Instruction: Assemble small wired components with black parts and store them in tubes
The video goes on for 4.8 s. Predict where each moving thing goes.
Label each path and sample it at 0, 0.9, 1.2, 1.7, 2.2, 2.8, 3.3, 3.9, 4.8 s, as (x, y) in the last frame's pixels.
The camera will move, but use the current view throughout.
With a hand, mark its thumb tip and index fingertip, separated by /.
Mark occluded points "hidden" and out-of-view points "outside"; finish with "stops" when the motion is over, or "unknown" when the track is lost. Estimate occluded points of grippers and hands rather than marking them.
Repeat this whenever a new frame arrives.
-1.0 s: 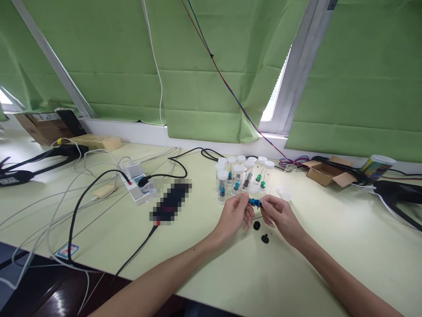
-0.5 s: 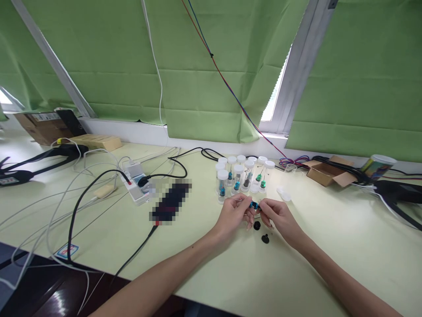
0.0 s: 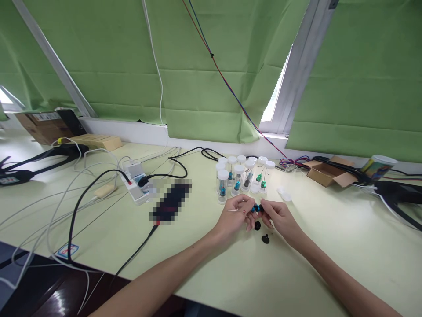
right hand: (261, 200)/(261, 220) (261, 200)/(264, 220) (260, 202)/(260, 211) (260, 203)/(260, 211) (260, 201)/(264, 217) (259, 204)/(258, 210) (260, 201)/(265, 219) (259, 204)/(259, 211) (261, 199)/(270, 225)

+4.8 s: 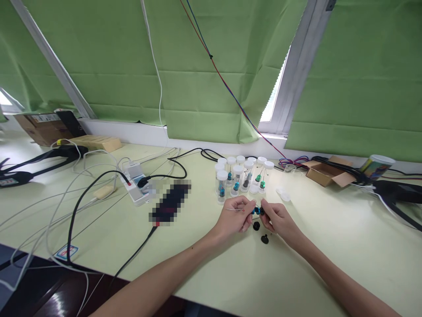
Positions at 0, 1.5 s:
right hand: (260, 200)/(269, 225) (258, 206)/(256, 209)

